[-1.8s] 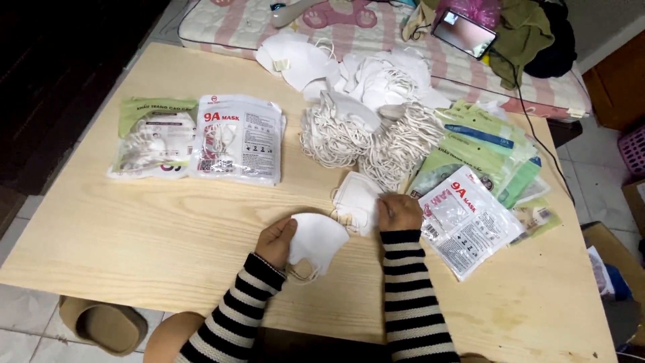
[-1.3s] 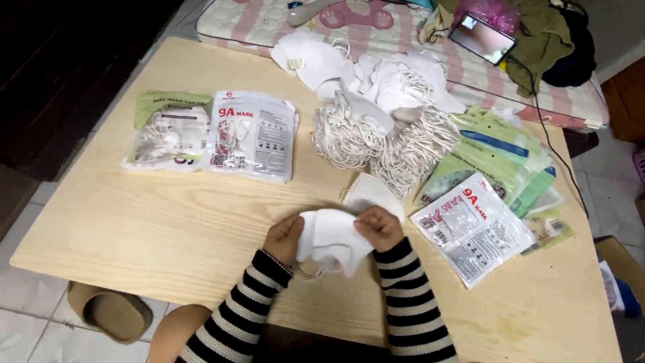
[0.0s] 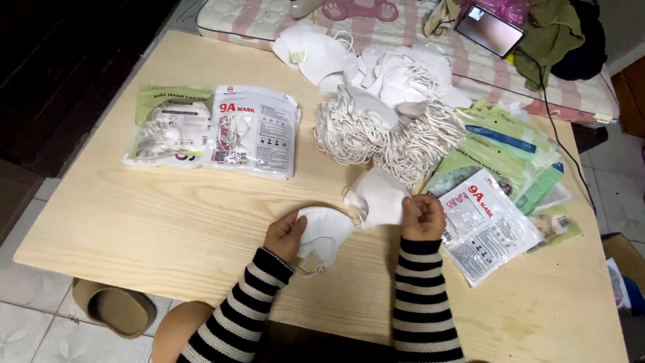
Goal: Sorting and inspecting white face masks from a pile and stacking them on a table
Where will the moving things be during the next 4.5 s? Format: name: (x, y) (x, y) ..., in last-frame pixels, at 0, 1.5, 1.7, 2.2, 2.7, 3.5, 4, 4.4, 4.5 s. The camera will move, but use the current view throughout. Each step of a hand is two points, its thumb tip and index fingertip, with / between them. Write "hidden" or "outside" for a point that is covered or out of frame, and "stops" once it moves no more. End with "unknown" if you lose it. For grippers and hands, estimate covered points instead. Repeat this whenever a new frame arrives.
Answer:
stack of white face masks: (322, 235) (324, 236) (318, 233) (327, 239) (328, 235) (294, 204) (307, 221) stops
thick bundle of white face masks: (423, 138) (423, 138) (423, 138) (423, 138) (415, 148) (388, 183) (377, 193) stops
white face mask: hidden (375, 200) (368, 212) (332, 236) hidden hidden hidden hidden hidden
left hand: (305, 216)/(311, 210) (307, 215)/(313, 210) (301, 213)/(307, 209) (316, 216)/(320, 208) (313, 217)/(318, 209) (266, 199)/(267, 188) (287, 206)/(289, 197) stops
right hand: (408, 197)/(415, 196) (393, 198)/(397, 197) (391, 201)/(395, 198) (348, 216)/(351, 213) (427, 122)/(464, 85) (389, 226)/(380, 190) (376, 200)/(395, 161) (375, 199)/(408, 169) (377, 203)/(399, 178)

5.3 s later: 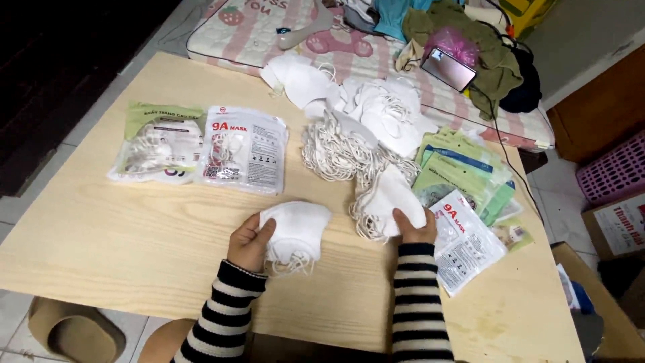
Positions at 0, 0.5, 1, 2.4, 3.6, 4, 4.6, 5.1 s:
stack of white face masks: (295, 233) (292, 229) (289, 228) (308, 255) (289, 233) (296, 239) (327, 241) (323, 248)
thick bundle of white face masks: (386, 205) (358, 217) (353, 221) (352, 214) (344, 225) (373, 216) (384, 206) (384, 206)
white face mask: hidden hidden hidden hidden hidden hidden (386, 204) (339, 253)
left hand: (272, 219)/(272, 208) (269, 218)/(269, 207) (268, 218)/(267, 208) (301, 235)/(307, 229) (266, 220)/(265, 207) (276, 223)/(275, 210) (314, 230)/(319, 220) (318, 230)/(321, 227)
right hand: (397, 211)/(418, 208) (348, 224)/(366, 201) (380, 214)/(380, 208) (357, 245)/(356, 237) (335, 231)/(335, 190) (364, 217)/(378, 185) (387, 210)/(392, 207) (340, 241)/(346, 224)

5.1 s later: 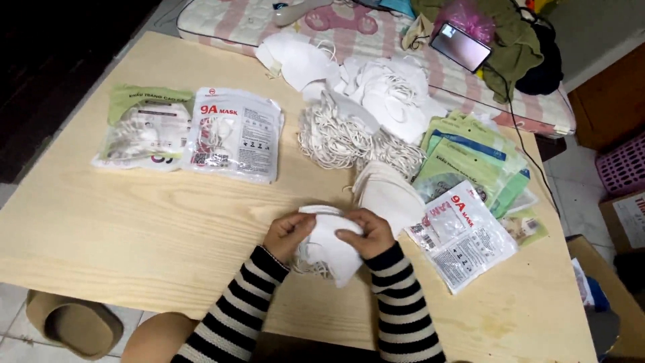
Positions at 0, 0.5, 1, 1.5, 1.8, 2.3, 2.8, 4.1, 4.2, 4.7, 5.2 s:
stack of white face masks: (319, 240) (329, 243) (327, 241) (323, 244) (328, 246) stops
white face mask: hidden hidden (385, 206) (338, 243) (333, 244) hidden hidden hidden hidden hidden hidden
right hand: (338, 233)/(343, 215) (380, 205)/(405, 187) (402, 201)/(406, 199) (355, 224)/(358, 220) (349, 223)/(352, 220) (388, 209)/(413, 189) (414, 202)/(420, 203) (382, 201)/(393, 198) (389, 207)/(409, 191) (390, 207)/(404, 204) (410, 204)/(410, 200)

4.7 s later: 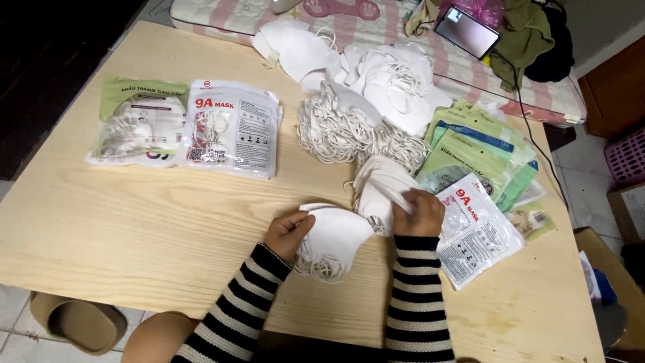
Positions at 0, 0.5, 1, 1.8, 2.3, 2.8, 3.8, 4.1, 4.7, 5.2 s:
white face mask: (391, 194) (390, 203) (336, 237) hidden hidden hidden hidden hidden hidden hidden
white face mask: hidden hidden hidden (388, 198) (391, 205) (339, 236) hidden hidden hidden hidden
white face mask: hidden hidden hidden hidden hidden hidden (389, 197) (394, 201) (336, 237) hidden
right hand: (393, 200)/(407, 197) (414, 197)/(414, 193) (354, 217)/(353, 217) (388, 206)/(414, 184) (411, 201)/(424, 202) (349, 218)/(356, 215) (397, 203)/(412, 190) (423, 197)/(431, 197) (354, 215)/(357, 212) (385, 199)/(390, 196)

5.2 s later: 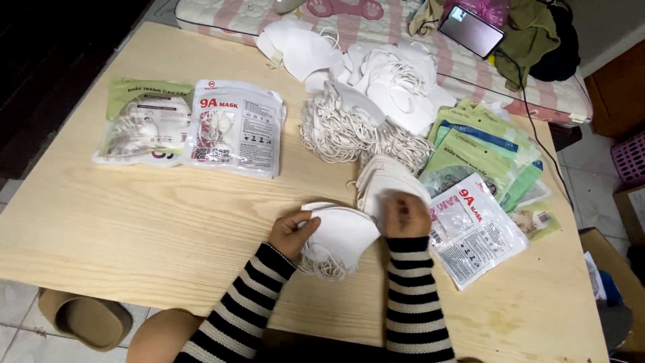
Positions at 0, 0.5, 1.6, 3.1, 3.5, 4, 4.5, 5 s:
white face mask: hidden (390, 199) (338, 236) hidden hidden hidden hidden hidden
white face mask: hidden hidden hidden hidden hidden (391, 197) (390, 196) (399, 218)
right hand: (387, 199)/(393, 195) (403, 200)/(414, 196) (352, 220)/(358, 216) (363, 226)/(367, 217) (356, 224)/(360, 217) (396, 203)/(411, 190) (398, 205)/(405, 201) (406, 213)/(416, 190)

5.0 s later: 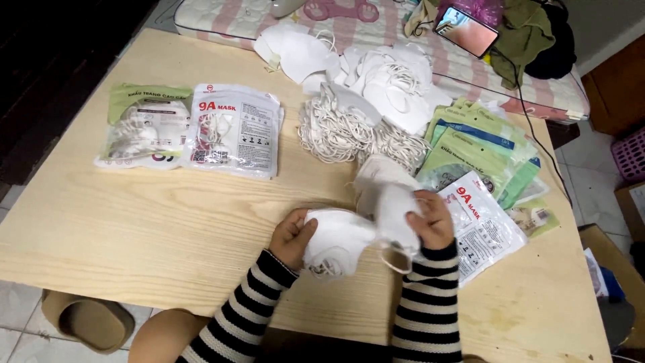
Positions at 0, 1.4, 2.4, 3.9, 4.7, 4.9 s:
stack of white face masks: (335, 241) (272, 204) (323, 229) (327, 234) (325, 240) (325, 240)
white face mask: (397, 218) (324, 227) hidden hidden hidden hidden
white face mask: hidden hidden hidden (392, 204) (329, 239) (329, 239)
left hand: (315, 218)/(319, 212) (246, 194)/(250, 183) (303, 216)/(316, 212) (306, 211)/(308, 211) (308, 212)/(314, 213) (311, 215)/(316, 213)
right hand: (403, 213)/(414, 189) (325, 231)/(340, 195) (413, 193)/(417, 190) (414, 195)/(424, 196) (342, 217)/(348, 213) (343, 216)/(347, 213)

